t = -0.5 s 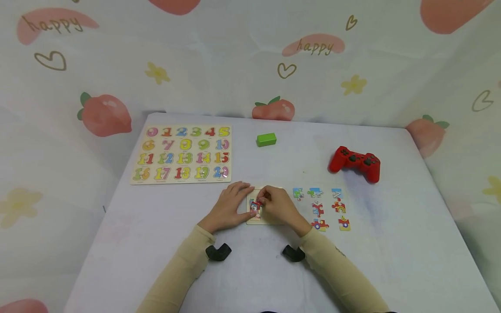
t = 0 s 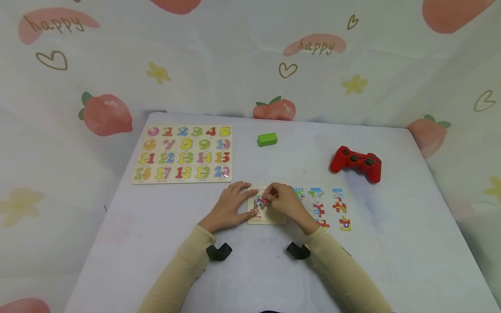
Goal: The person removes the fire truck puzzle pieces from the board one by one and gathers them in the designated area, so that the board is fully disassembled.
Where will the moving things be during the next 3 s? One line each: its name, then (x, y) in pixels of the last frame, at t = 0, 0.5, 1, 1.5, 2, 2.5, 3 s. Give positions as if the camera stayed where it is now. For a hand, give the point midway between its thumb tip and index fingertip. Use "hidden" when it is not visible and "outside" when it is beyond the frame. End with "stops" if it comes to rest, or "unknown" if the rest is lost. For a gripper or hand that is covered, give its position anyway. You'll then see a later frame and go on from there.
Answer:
fire truck puzzle piece with cab window: (261, 203) (301, 206) (302, 207) (302, 207) (302, 207) (302, 207) hidden
fire truck puzzle piece with front bumper: (255, 217) (255, 217) (255, 217) (255, 217) (255, 217) (257, 214) (291, 212)
left hand: (255, 203) (253, 215) (254, 211) stops
right hand: (265, 197) (304, 202) (305, 204) (295, 202) (256, 215) (258, 212) (294, 209)

